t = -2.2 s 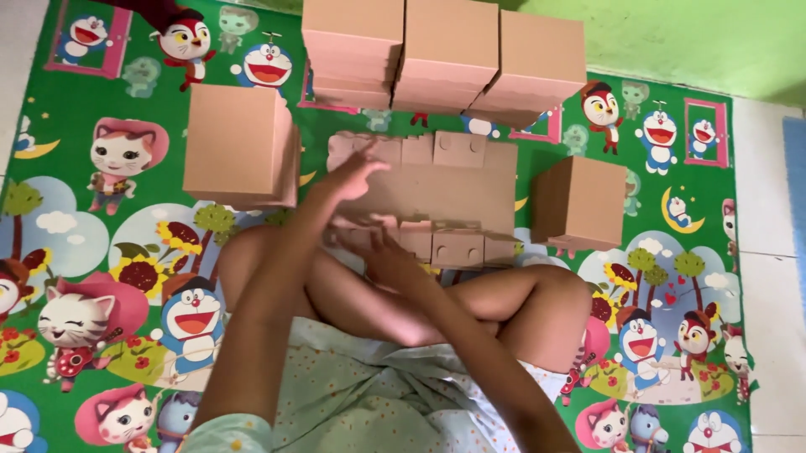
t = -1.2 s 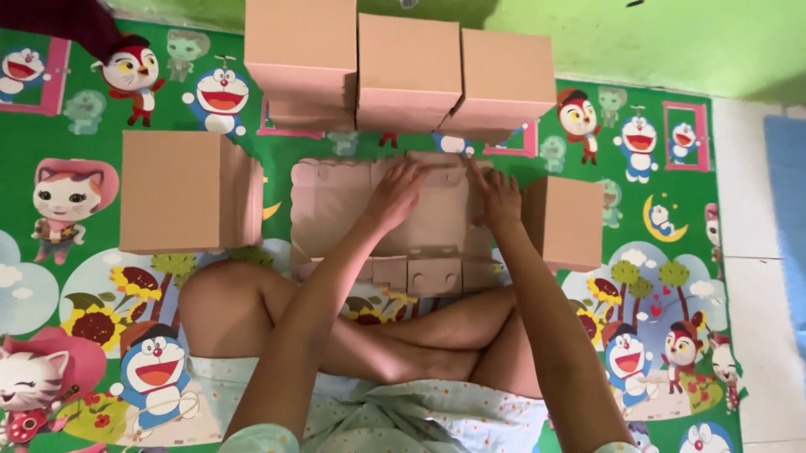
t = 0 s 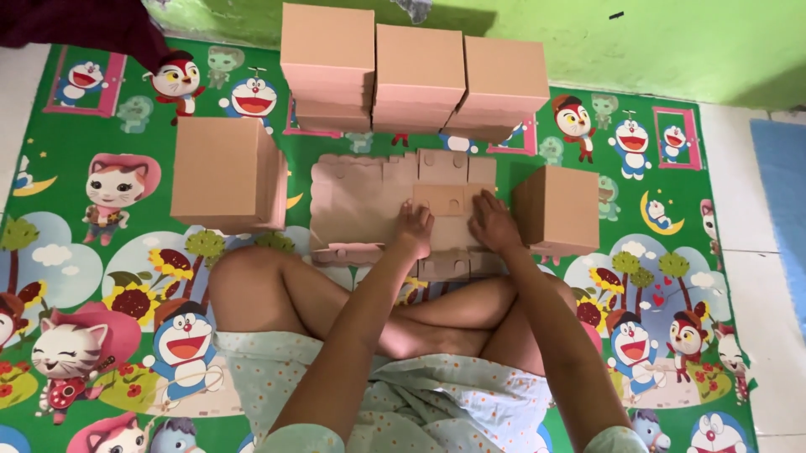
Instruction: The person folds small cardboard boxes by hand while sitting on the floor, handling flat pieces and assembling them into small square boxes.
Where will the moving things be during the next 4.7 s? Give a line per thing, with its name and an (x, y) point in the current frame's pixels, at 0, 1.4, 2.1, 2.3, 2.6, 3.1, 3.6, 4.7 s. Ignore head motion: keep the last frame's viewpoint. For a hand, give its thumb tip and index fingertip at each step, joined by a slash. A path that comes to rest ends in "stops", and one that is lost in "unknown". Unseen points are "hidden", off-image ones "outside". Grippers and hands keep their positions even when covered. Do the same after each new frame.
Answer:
left hand: (424, 238)/(428, 221) (425, 247)/(432, 219) (426, 252)/(432, 222) (417, 227)/(420, 214) (384, 194)/(381, 169) (384, 196)/(380, 174) (374, 239)/(381, 205) (374, 234)/(382, 211)
right hand: (472, 219)/(475, 196) (468, 216)/(479, 187) (438, 215)/(433, 189) (431, 222)/(417, 193) (436, 225)/(415, 195) (433, 231)/(411, 199) (432, 227)/(412, 194) (397, 225)/(377, 200)

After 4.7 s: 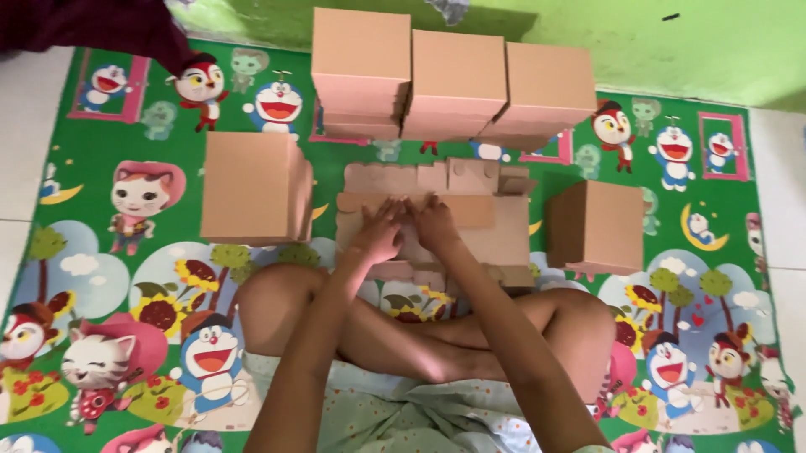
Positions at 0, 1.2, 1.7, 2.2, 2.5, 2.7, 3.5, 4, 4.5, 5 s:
die-cut cardboard box blank: (426, 232) (447, 234) (451, 236) (442, 224) (446, 231) (443, 231) (450, 236) (448, 296) (443, 289) (430, 304)
left hand: (402, 237)/(410, 213) (372, 269)/(372, 219) (374, 245)/(371, 234) (359, 240)/(371, 213) (360, 227)/(372, 209) (354, 248)/(369, 219) (515, 267)/(519, 255) (462, 330)/(451, 315) (463, 342)/(460, 339) (480, 352)/(461, 326)
right hand: (425, 228)/(405, 202) (403, 218)/(369, 208) (358, 236)/(341, 210) (420, 281)/(461, 238) (489, 262)/(486, 270) (487, 261)/(479, 272) (488, 293)/(499, 300) (498, 343)/(505, 345) (499, 350)/(500, 346) (504, 353)/(507, 351)

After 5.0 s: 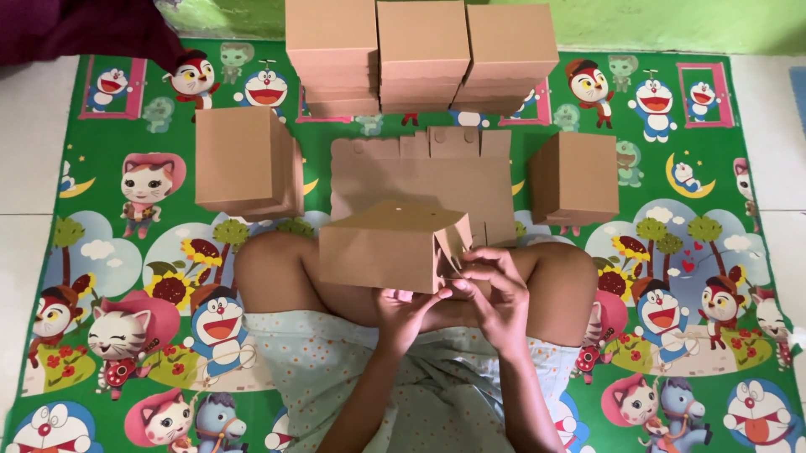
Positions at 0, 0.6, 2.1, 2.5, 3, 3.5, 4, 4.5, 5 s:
die-cut cardboard box blank: (393, 248) (390, 266) (464, 148) (394, 175) (391, 174) (388, 167) (390, 160) (387, 170) (386, 185)
left hand: (450, 296)/(430, 273) (459, 303)/(437, 270) (418, 247)/(432, 227) (404, 261)/(400, 247) (412, 258)/(411, 257) (411, 235)/(412, 232) (418, 227)/(412, 222) (419, 228)/(415, 215) (432, 234)/(427, 240)
right hand: (457, 280)/(459, 277) (450, 309)/(450, 306) (559, 232)/(536, 218) (429, 233)/(447, 226) (434, 239)/(435, 240) (423, 235)/(420, 234) (424, 229)/(420, 232) (426, 230)/(426, 227) (426, 241)/(429, 243)

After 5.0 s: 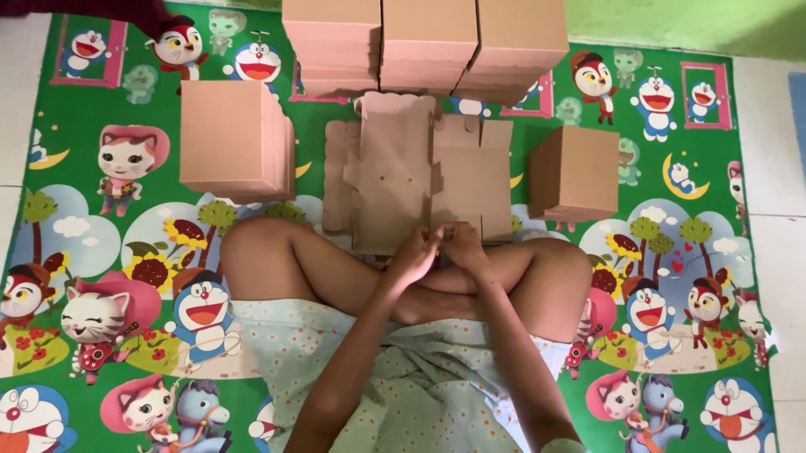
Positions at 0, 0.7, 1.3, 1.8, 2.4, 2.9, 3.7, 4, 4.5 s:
die-cut cardboard box blank: (394, 176) (399, 176) (399, 182) (404, 183) (411, 180) (408, 180) (403, 181) (412, 186) (392, 205)
left hand: (440, 230)/(434, 235) (425, 175)/(428, 176) (447, 211)/(439, 202) (440, 201)/(441, 197) (443, 207)/(441, 195) (440, 245)/(441, 251) (416, 241)/(428, 230) (390, 227)/(402, 224) (409, 254)/(409, 249)
right hand: (432, 235)/(435, 238) (440, 219)/(440, 219) (449, 211)/(453, 209) (448, 212)/(451, 206) (448, 218)/(443, 213) (453, 200)/(454, 206) (443, 165)/(446, 147) (412, 276)/(419, 262) (443, 225)/(455, 240)

